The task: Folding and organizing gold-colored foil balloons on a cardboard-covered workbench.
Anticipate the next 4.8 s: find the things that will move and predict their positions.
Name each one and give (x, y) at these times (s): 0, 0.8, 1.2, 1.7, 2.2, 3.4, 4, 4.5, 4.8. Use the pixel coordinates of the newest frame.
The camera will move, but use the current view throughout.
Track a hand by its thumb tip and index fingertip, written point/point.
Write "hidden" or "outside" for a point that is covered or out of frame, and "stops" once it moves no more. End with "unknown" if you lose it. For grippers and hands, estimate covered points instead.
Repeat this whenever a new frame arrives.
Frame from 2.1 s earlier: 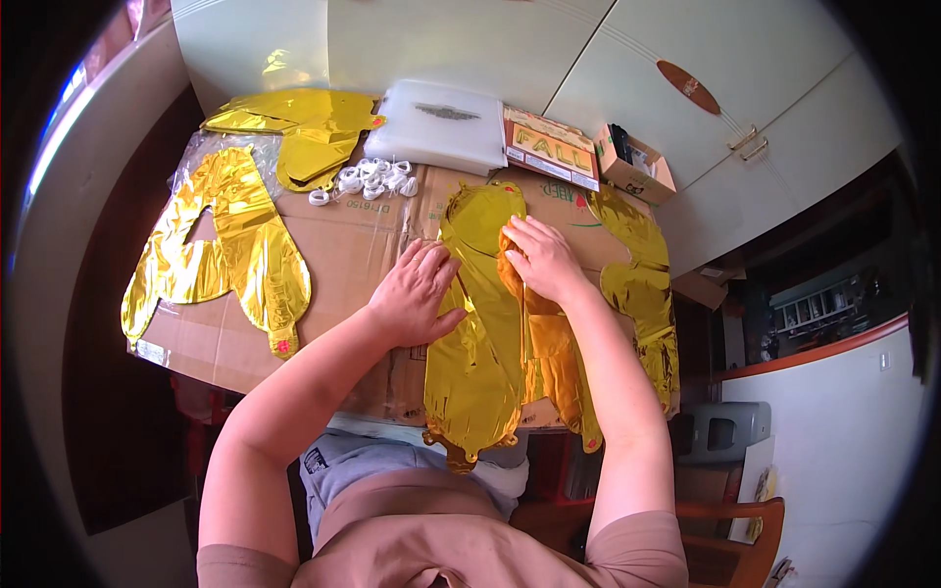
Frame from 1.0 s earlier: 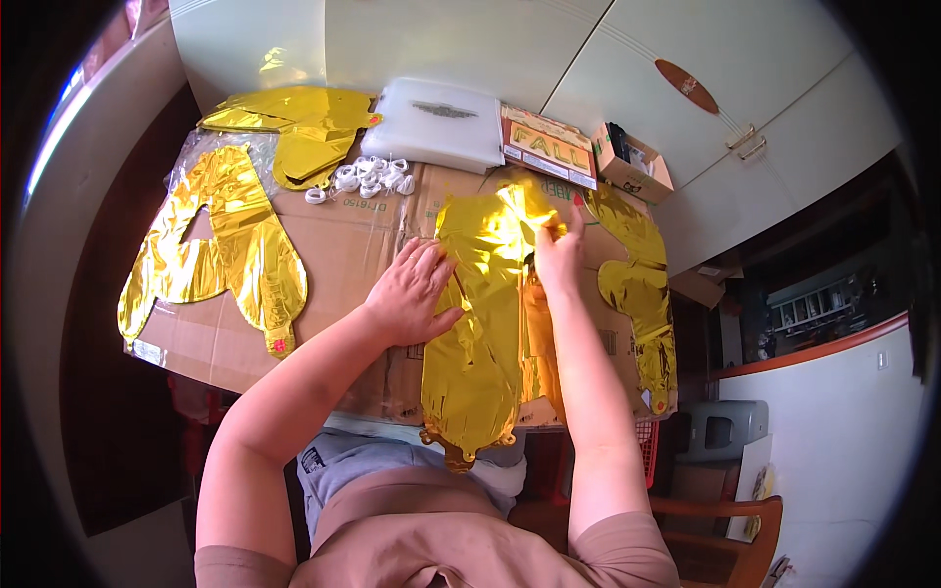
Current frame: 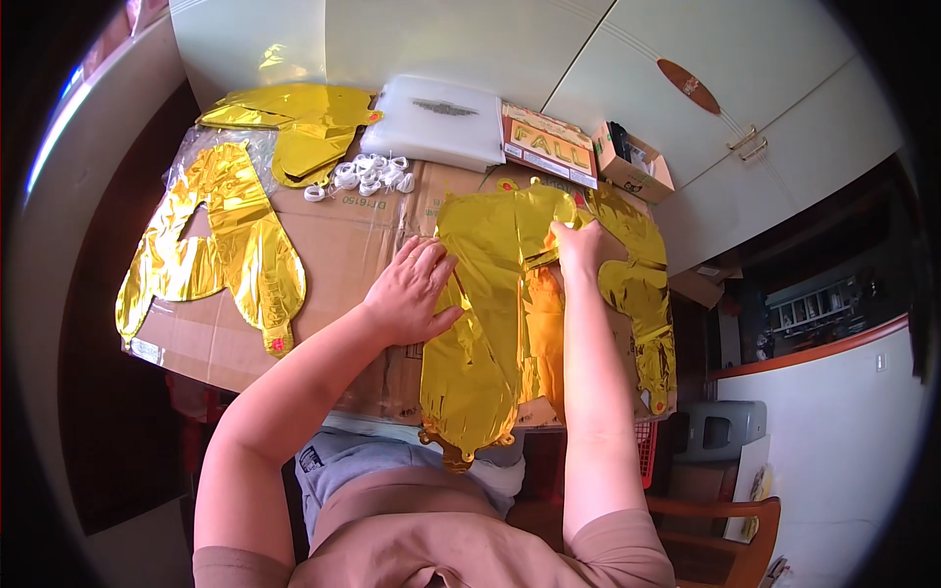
right hand: (558, 222)/(572, 214) (486, 244)/(489, 230) (529, 229)/(539, 199) (522, 255)/(526, 229) (512, 247)/(523, 214) (510, 247)/(510, 242) (509, 255)/(503, 241) (512, 256)/(502, 237) (554, 265)/(562, 248)

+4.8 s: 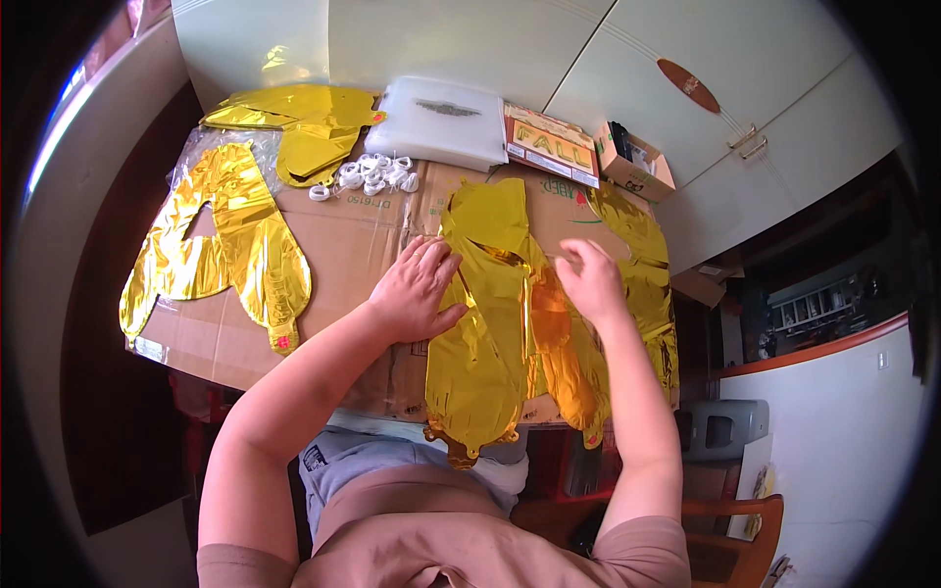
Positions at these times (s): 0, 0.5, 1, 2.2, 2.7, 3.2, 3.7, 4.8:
right hand: (555, 262)/(563, 245) (573, 356)/(597, 354) (512, 343)/(527, 338) (520, 285)/(527, 245) (517, 286)/(523, 244) stops

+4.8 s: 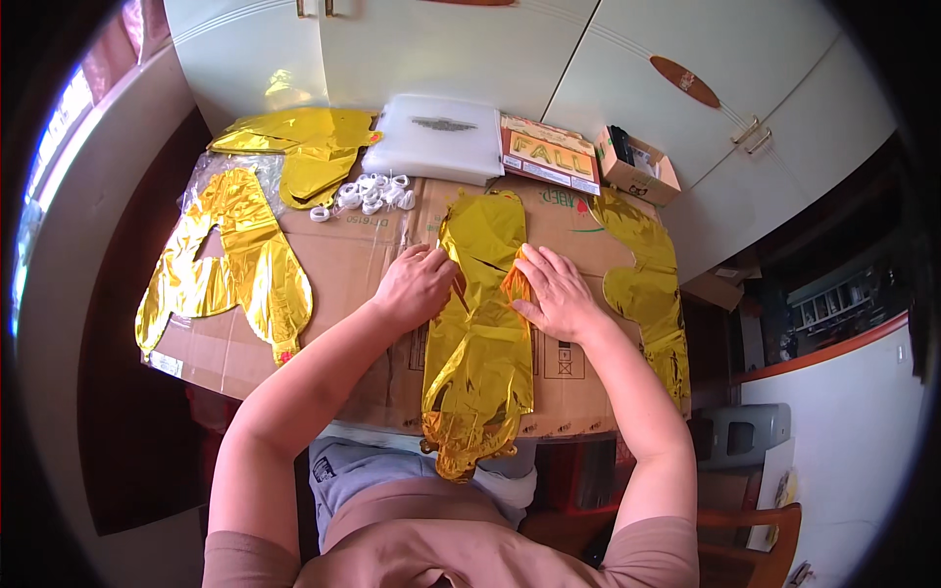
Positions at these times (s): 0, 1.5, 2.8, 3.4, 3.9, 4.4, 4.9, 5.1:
left hand: (448, 287)/(450, 277) (502, 310)/(513, 285) (506, 282)/(528, 261) (509, 285)/(528, 270) unknown
right hand: (516, 303)/(521, 258) (518, 240)/(524, 219) (526, 305)/(530, 270) (525, 336)/(531, 298) (531, 416)/(530, 378) (500, 373)/(510, 318) (480, 443)/(485, 377) (486, 407)/(495, 337)

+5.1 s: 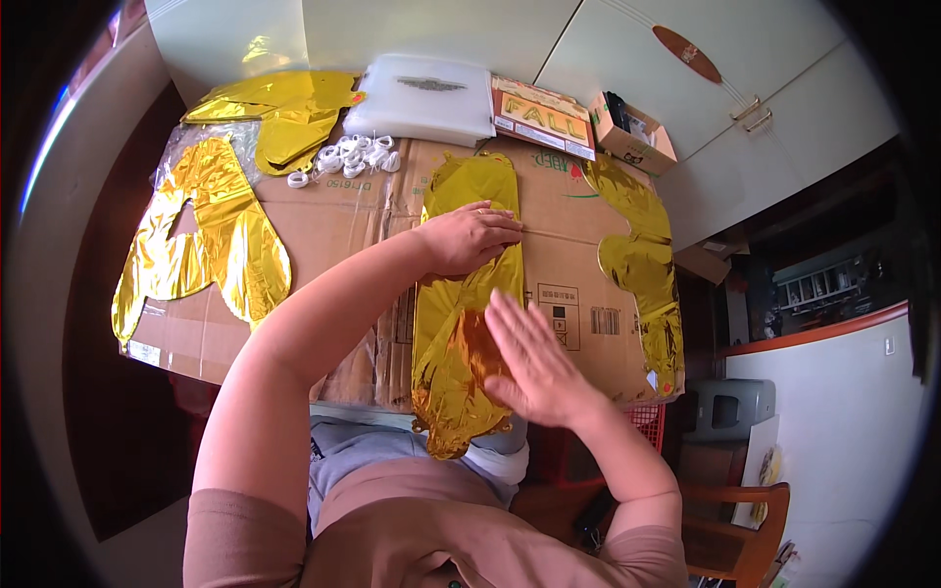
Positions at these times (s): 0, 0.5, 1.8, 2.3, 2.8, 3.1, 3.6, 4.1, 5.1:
stack of gold foil letter balloons: (468, 297) (471, 297) (472, 308) (472, 306) (470, 319) (471, 322) stops
left hand: (499, 250)/(519, 235) (503, 253)/(522, 239) (506, 253)/(522, 239) (502, 212)/(517, 200) (493, 309)/(516, 294) (499, 310)/(513, 298) (489, 338)/(516, 328) (496, 324)/(518, 317) (475, 347)/(508, 329)
right hand: (480, 383)/(488, 308) (468, 380)/(483, 314) (472, 428)/(465, 407) (473, 431)/(467, 412) (472, 444)/(466, 423) (471, 447)/(467, 428) (473, 456)/(464, 434) (483, 454)/(471, 428) (495, 404)/(483, 374)

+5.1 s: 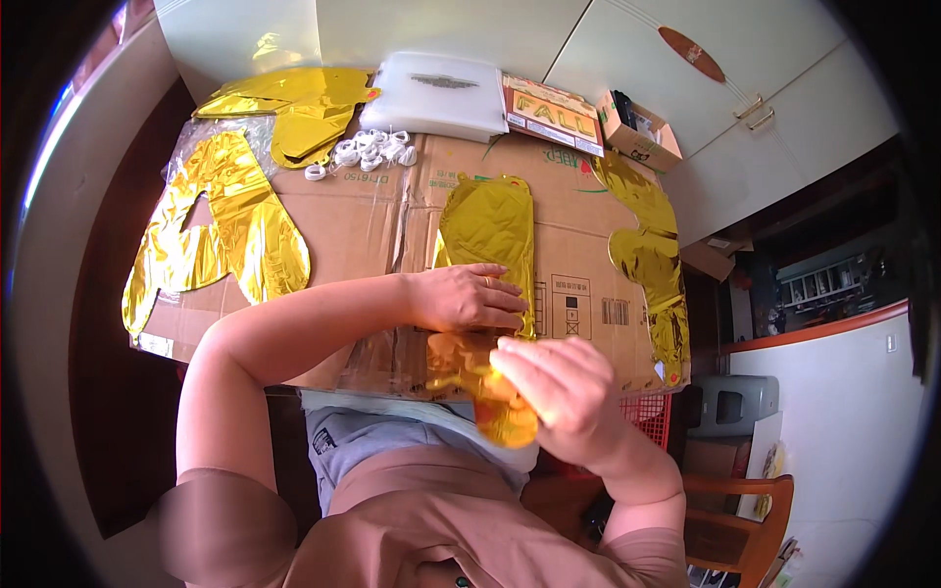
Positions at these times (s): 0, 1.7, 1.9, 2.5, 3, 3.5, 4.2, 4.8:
stack of gold foil letter balloons: (484, 316) (467, 269) (460, 268) (450, 261) stops
left hand: (488, 335)/(520, 318) (421, 320)/(412, 260) (414, 317)/(405, 261) (412, 316)/(412, 272) (404, 317)/(413, 289) (458, 312)/(467, 278) (459, 321)/(465, 271) (463, 320)/(457, 271)
right hand: (513, 386)/(503, 356) (471, 225)/(475, 220) (466, 221)/(466, 215) (452, 221)/(459, 216) (443, 222)/(455, 218) stops

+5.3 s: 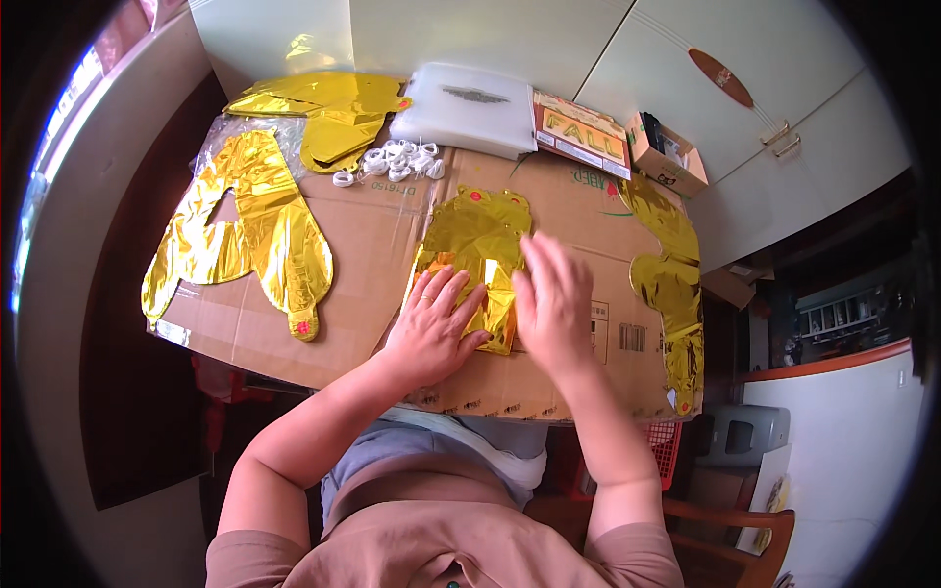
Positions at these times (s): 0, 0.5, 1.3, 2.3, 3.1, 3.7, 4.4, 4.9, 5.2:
stack of gold foil letter balloons: (469, 268) (475, 265) (472, 268) (472, 262) (474, 269) (501, 328) stops
left hand: (482, 334)/(481, 285) (477, 329)/(481, 283) (480, 330)/(480, 279) (443, 301)/(450, 266) (434, 342)/(440, 271) (468, 373)/(485, 344) (451, 388)/(468, 334) stops
right hand: (517, 278)/(529, 238) (488, 333)/(508, 282) (511, 284)/(516, 290) (488, 322)/(510, 270) (497, 327)/(518, 272) (524, 394)/(544, 337) (502, 377)/(525, 320) (535, 375)/(558, 316) (553, 395)/(560, 357)

